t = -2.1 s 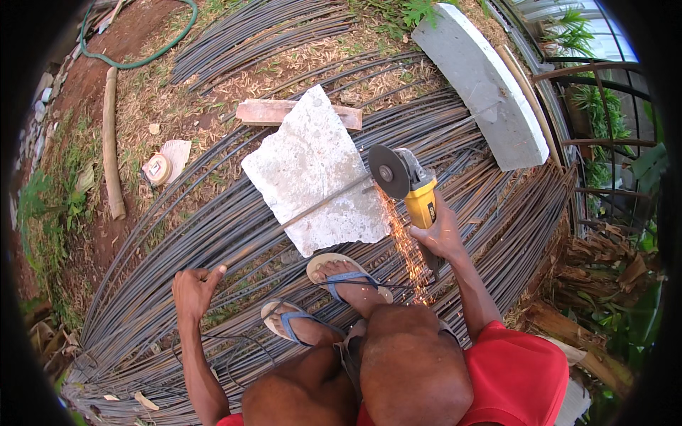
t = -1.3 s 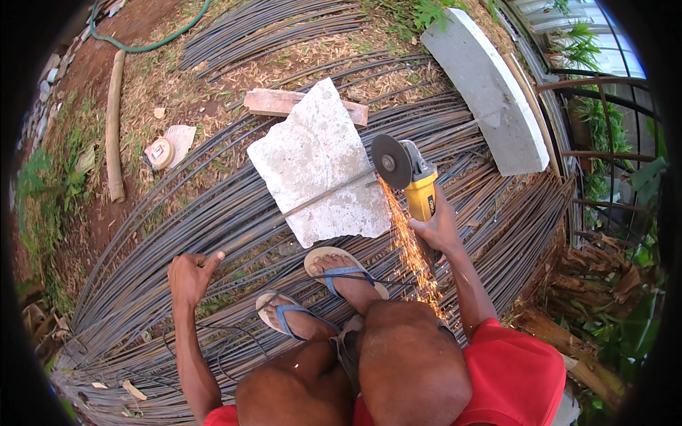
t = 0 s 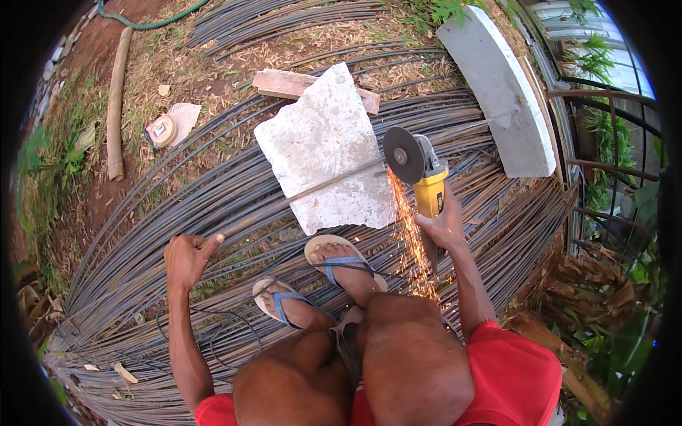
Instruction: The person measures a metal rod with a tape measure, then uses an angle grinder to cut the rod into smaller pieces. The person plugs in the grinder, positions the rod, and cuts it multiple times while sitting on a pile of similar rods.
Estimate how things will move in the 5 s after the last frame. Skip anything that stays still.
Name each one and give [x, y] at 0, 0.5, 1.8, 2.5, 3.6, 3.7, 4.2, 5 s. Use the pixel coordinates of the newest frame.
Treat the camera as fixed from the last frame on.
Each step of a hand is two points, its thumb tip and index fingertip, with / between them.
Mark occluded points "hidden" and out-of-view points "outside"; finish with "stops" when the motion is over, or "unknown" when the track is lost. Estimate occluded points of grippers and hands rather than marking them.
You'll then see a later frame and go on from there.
yellow angle grinder: [427, 186] [426, 182] [428, 181] [429, 184] [429, 183] [428, 181] [428, 182] [464, 163]
right hand: [417, 215]/[429, 182] [417, 211]/[429, 177] [419, 212]/[428, 178] [420, 214]/[431, 183] [420, 215]/[430, 180] [419, 213]/[429, 179] [421, 214]/[430, 180] [443, 188]/[453, 160]

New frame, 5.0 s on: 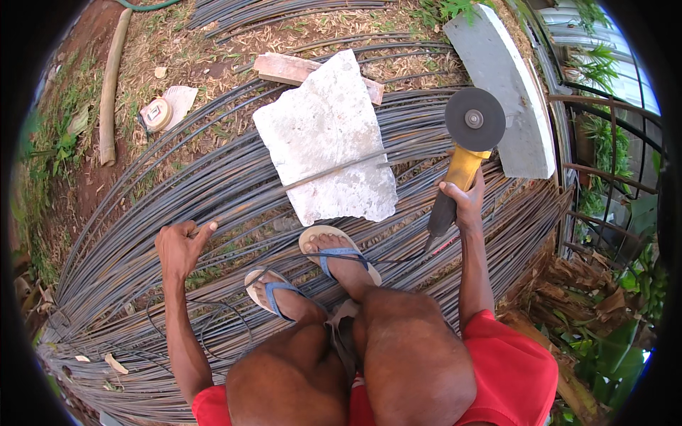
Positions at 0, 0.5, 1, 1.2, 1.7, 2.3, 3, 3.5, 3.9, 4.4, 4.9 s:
yellow angle grinder: [466, 160] [478, 134] [478, 150] [484, 161] [481, 180] [480, 189] [475, 191] [461, 184] [426, 174] stops
long metal rod: [286, 189] [279, 190] [273, 169] [272, 171] [263, 181] [277, 179] [272, 172] stops
left hand: [212, 223]/[183, 245] [197, 231]/[170, 254] [231, 197]/[209, 203] [211, 212]/[191, 200] [126, 253]/[117, 267] [220, 202]/[201, 220] [178, 209]/[166, 216] [164, 223]/[145, 242] [169, 220]/[150, 240] [170, 220]/[156, 236] [170, 220]/[157, 236]
right hand: [444, 183]/[455, 156] [457, 153]/[466, 119] [456, 170]/[463, 137] [462, 182]/[470, 149] [462, 199]/[468, 170] [461, 207]/[467, 178] [457, 210]/[465, 180] [443, 206]/[457, 172] [415, 204]/[431, 165] stops

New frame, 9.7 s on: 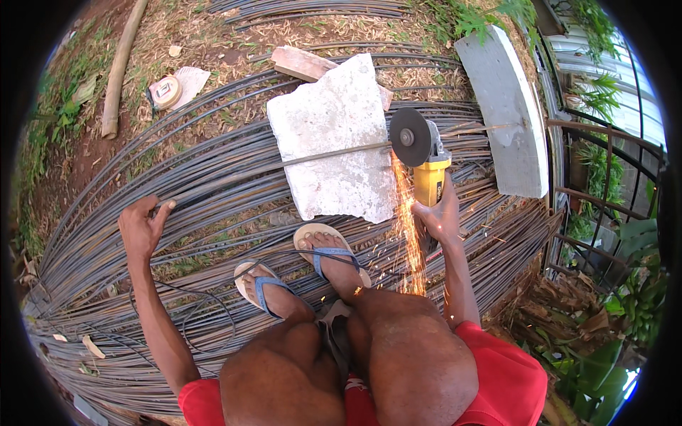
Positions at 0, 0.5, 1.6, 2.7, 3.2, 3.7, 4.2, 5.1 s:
yellow angle grinder: [427, 174] [428, 176] [429, 179] [468, 151] [468, 134] [481, 147] [482, 145] [482, 166]
long metal rod: [280, 164] [280, 165] [280, 165] [282, 167] [283, 170] [286, 186] [270, 155] [281, 174]
short cut metal rod piece: hidden hidden hidden [435, 138] [440, 132] [454, 137] [464, 134] [406, 112]
left hand: [169, 201]/[152, 211] [171, 199]/[149, 213] [170, 199]/[148, 216] [169, 203]/[145, 219] [147, 214]/[126, 230] [144, 225]/[120, 241] [143, 212]/[129, 214] [232, 203]/[220, 179]
right hand: [415, 203]/[429, 174] [416, 205]/[431, 174] [416, 207]/[430, 178] [446, 170]/[458, 146] [448, 152]/[457, 122] [457, 160]/[472, 130] [458, 155]/[477, 123] [460, 180]/[475, 144]

